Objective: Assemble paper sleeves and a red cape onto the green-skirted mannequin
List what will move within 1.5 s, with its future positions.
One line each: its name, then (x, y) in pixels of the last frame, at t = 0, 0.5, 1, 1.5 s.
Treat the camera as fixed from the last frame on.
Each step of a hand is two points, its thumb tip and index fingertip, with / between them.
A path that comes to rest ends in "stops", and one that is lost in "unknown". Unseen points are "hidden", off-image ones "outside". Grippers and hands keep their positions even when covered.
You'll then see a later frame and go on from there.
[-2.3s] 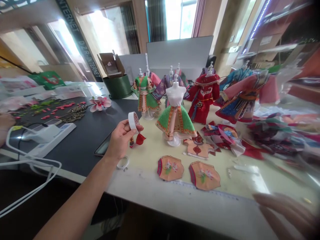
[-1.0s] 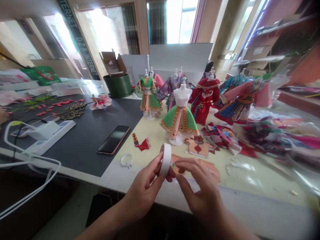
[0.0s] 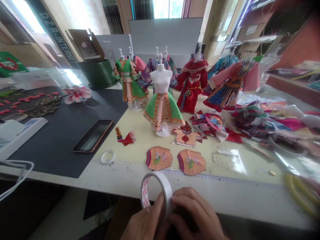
left hand: (164, 225)/(162, 197) (163, 220)/(165, 190) (163, 218)/(166, 187) (163, 219)/(167, 189)
right hand: (178, 210)/(173, 202) (177, 204)/(172, 206) (178, 202)/(170, 198) (178, 201)/(173, 203)

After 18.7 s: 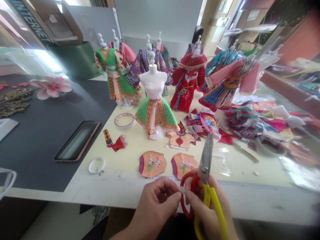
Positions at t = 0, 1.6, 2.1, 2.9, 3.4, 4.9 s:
red and yellow scissors: (205, 181) (185, 206) (178, 204) (179, 204) (179, 203) (191, 204)
small white tape strip: (182, 191) hidden hidden hidden hidden (173, 178)
left hand: (183, 194)/(179, 198) (163, 182)/(156, 187) (162, 193)/(158, 188) (164, 186)/(161, 185) (163, 183)/(159, 189) (164, 189)/(177, 179)
right hand: (185, 186)/(188, 179) (181, 234)/(180, 193) outside/(171, 193) (171, 233)/(174, 202) (176, 223)/(177, 201) (198, 219)/(185, 192)

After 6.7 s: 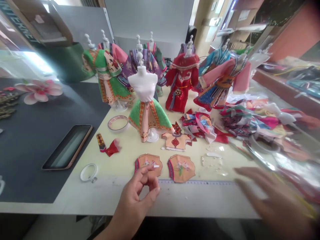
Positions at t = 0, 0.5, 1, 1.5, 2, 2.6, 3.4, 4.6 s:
small white tape strip: (156, 167) (162, 178) (169, 188) (168, 182) (167, 182) (162, 177) hidden hidden
small white tape strip: hidden (166, 201) (171, 209) (172, 208) (173, 207) (176, 176) (179, 149) (173, 155)
left hand: (158, 185)/(153, 169) (165, 197)/(163, 181) (165, 206)/(169, 189) (166, 207)/(167, 185) (167, 206)/(167, 186) (162, 200)/(162, 182) (185, 199)/(178, 194) (182, 182)/(174, 183)

